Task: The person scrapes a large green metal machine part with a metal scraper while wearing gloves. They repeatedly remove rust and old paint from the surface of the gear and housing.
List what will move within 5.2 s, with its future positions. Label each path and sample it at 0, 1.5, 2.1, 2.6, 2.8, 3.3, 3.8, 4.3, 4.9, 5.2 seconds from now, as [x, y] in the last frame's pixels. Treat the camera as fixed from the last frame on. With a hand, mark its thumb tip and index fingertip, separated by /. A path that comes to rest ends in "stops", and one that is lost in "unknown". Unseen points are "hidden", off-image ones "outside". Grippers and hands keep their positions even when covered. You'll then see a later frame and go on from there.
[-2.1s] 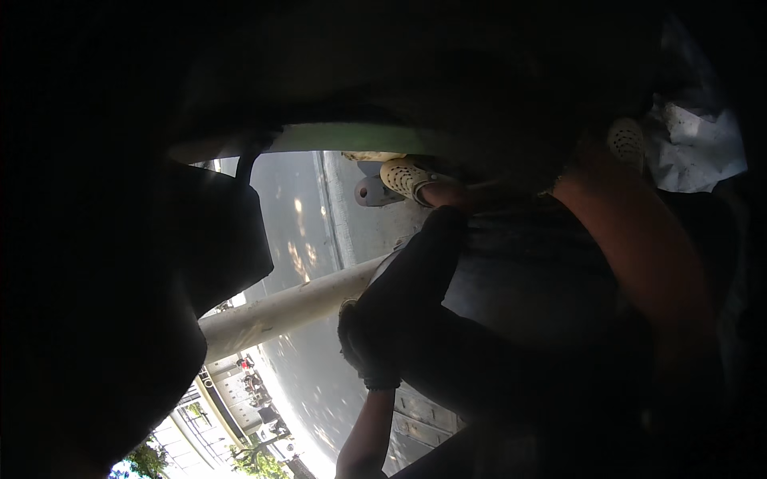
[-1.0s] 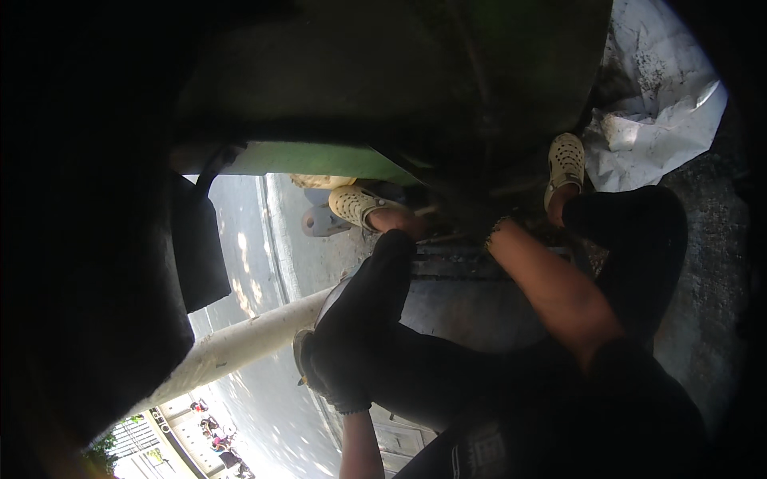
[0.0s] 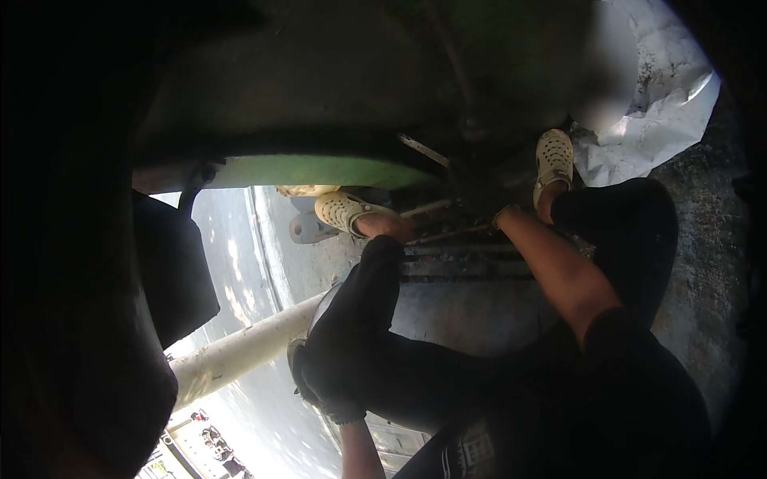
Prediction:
flat metal scraper: [429, 152] [392, 144] [425, 150] [369, 146] [416, 154] [477, 189] [466, 187] [437, 175] [472, 179] [390, 164]
left hand: [318, 356]/[307, 344] [340, 375]/[324, 366] [342, 392]/[323, 380] [349, 399]/[328, 387] [351, 403]/[333, 390] [366, 405]/[350, 393] [363, 409]/[353, 403] [365, 406]/[347, 399] [368, 401]/[354, 394] [372, 401]/[352, 393]
right hand: [450, 168]/[450, 164] [423, 163]/[421, 151] [449, 164]/[450, 154] [412, 169]/[415, 162] [444, 169]/[439, 157] [495, 195]/[493, 174] [480, 185]/[472, 156] [463, 179]/[448, 148] [482, 186]/[469, 163] [422, 167]/[410, 151]

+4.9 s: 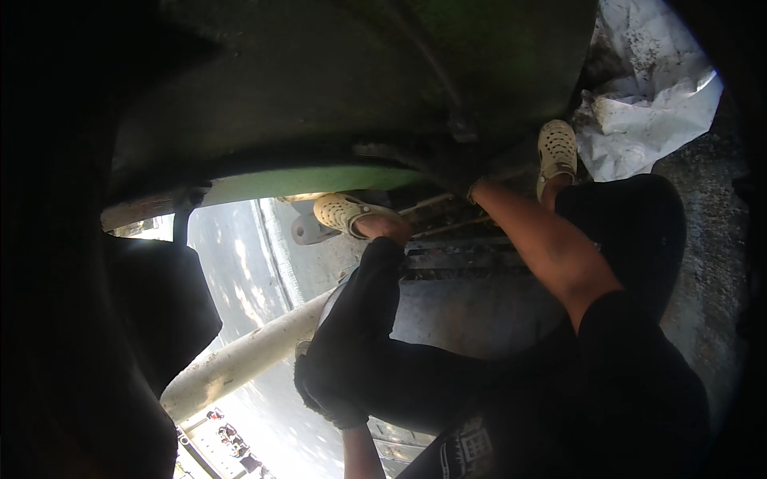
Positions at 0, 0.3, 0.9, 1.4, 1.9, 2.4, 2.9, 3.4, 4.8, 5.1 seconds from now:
flat metal scraper: [386, 152] [328, 150] [381, 156] [365, 154] [340, 144] [373, 162] [405, 181] [399, 175] [410, 174] [407, 169]
left hand: [327, 360]/[316, 354] [329, 360]/[313, 353] [321, 366]/[306, 359] [321, 366]/[306, 359] [324, 365]/[311, 356] [322, 364]/[311, 358] [322, 367]/[307, 362] [322, 364]/[305, 361] [320, 372]/[303, 370] [313, 366]/[310, 362]
right hand: [402, 158]/[376, 138] [354, 149]/[346, 137] [393, 146]/[392, 132] [373, 143]/[363, 138] [342, 160]/[339, 158] [461, 213]/[459, 193] [414, 216]/[409, 196] [408, 195]/[405, 189] [402, 199]/[398, 180] [399, 197]/[395, 166]

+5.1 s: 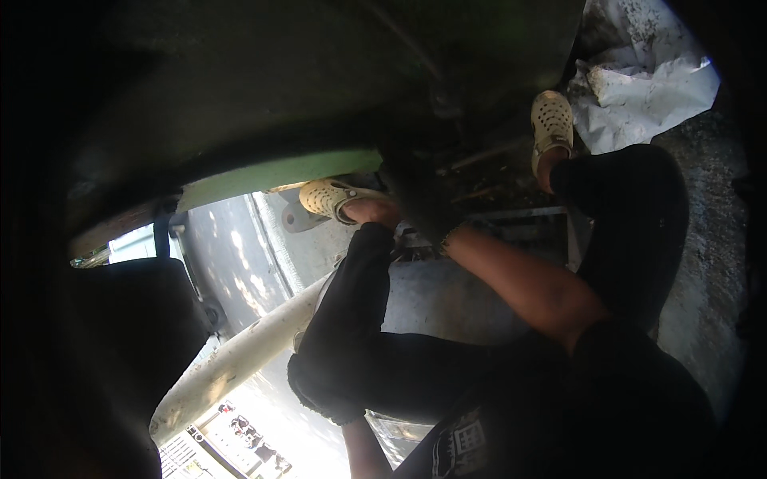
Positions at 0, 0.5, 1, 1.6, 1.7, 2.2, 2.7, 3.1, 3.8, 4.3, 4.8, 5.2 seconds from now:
flat metal scraper: [386, 151] [377, 151] hidden hidden hidden [455, 239] [483, 300] [556, 276] [502, 166] [289, 399] [361, 344] [361, 343]
left hand: [308, 360]/[305, 355] [311, 352]/[312, 354] [321, 354]/[302, 348] [318, 354]/[300, 348] [317, 356]/[299, 349] [305, 365]/[298, 352] [466, 310]/[467, 270] [447, 250]/[445, 226] [473, 279]/[460, 240] [324, 400]/[324, 389] [363, 352]/[361, 346] [366, 353]/[367, 350]
right hand: [379, 182]/[373, 149] [374, 185]/[370, 157] [380, 176]/[372, 157] [404, 157]/[401, 135] [416, 168]/[416, 148] [453, 240]/[453, 216] [511, 290]/[486, 270] [584, 285]/[567, 257] [531, 268]/[544, 221] [393, 394]/[364, 376] [443, 334]/[421, 320] [434, 339]/[414, 325]

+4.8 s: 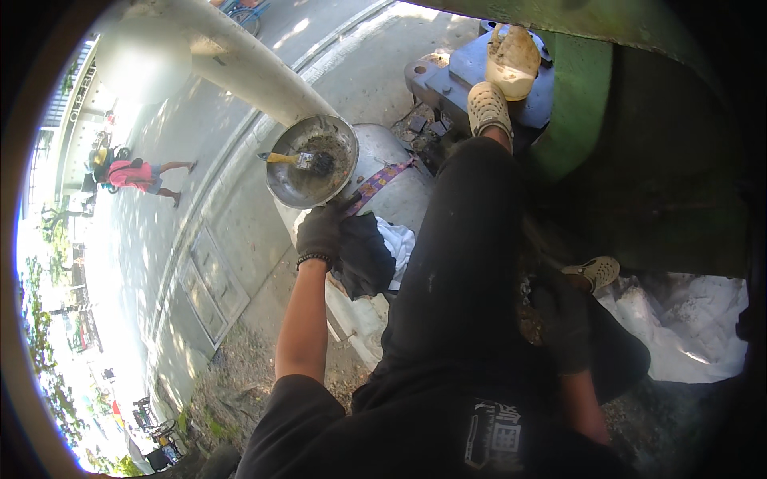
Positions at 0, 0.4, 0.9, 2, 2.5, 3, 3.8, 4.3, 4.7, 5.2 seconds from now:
dark cleaning rag: [363, 255] [363, 255] [358, 241] [662, 334] hidden hidden hidden hidden [735, 281] [420, 199]
left hand: [336, 213]/[336, 205] [335, 215]/[332, 214] [370, 266]/[362, 254] [610, 236]/[603, 181] unknown
right hand: [534, 292]/[535, 266] [529, 288]/[532, 263] [535, 288]/[538, 262] [681, 299]/[689, 298] unknown

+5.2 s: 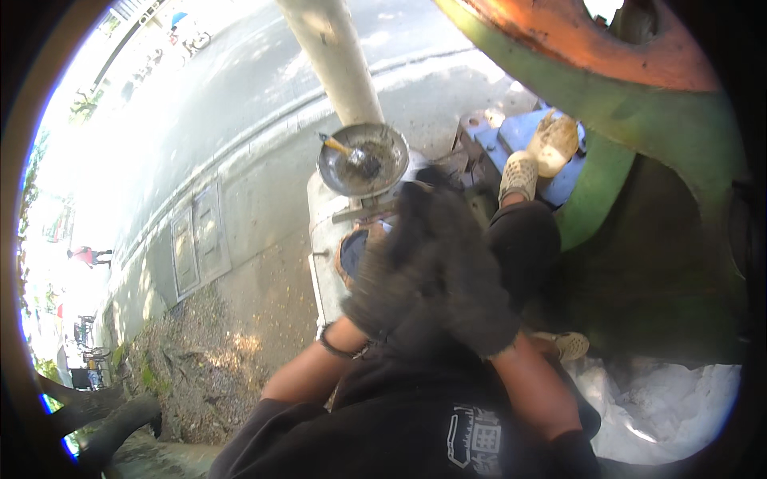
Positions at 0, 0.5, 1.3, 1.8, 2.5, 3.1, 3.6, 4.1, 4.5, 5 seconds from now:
flat metal scraper: [363, 212] [363, 212] [589, 161] hidden hidden hidden hidden hidden hidden hidden
dark cleaning rag: [422, 222] [359, 277] hidden hidden hidden hidden hidden hidden hidden hidden
left hand: [445, 254]/[426, 205] [333, 231]/[318, 222] [485, 251]/[490, 229] unknown
right hand: [427, 261]/[430, 211] [490, 269]/[487, 233] [523, 316]/[605, 271] unknown

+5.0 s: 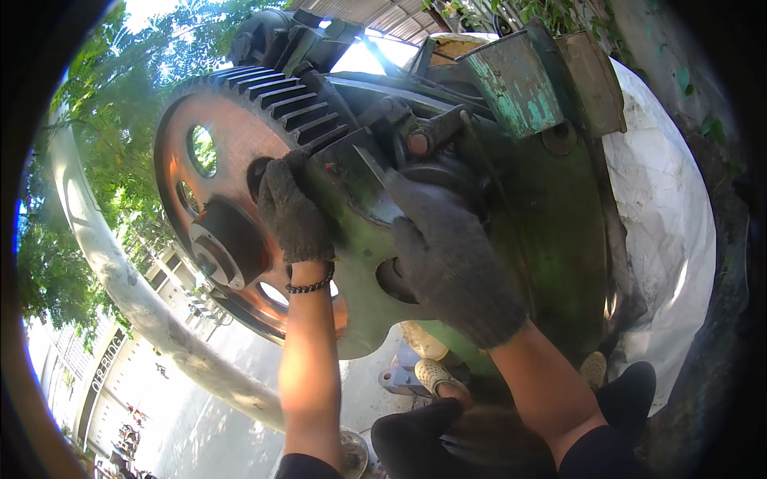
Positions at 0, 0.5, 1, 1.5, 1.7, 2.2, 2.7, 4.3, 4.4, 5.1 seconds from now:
flat metal scraper: [373, 166] [345, 176] [349, 181] [351, 181] [351, 177] [350, 165] [376, 143] [364, 147] [364, 148] [369, 151]
left hand: [281, 167]/[304, 156] [301, 162]/[301, 156] [294, 163]/[302, 156] [299, 165]/[305, 156] [306, 168]/[303, 157] [310, 167]/[301, 158] [294, 168]/[303, 158] [306, 159]/[311, 156] stops
right hand: [393, 226]/[386, 184] [359, 260]/[357, 195] [375, 256]/[370, 212] [374, 245]/[377, 235] [377, 244]/[379, 224] [365, 225]/[362, 182] [405, 201]/[386, 158] [407, 159]/[379, 134] [407, 159]/[379, 133] [398, 169]/[375, 142]

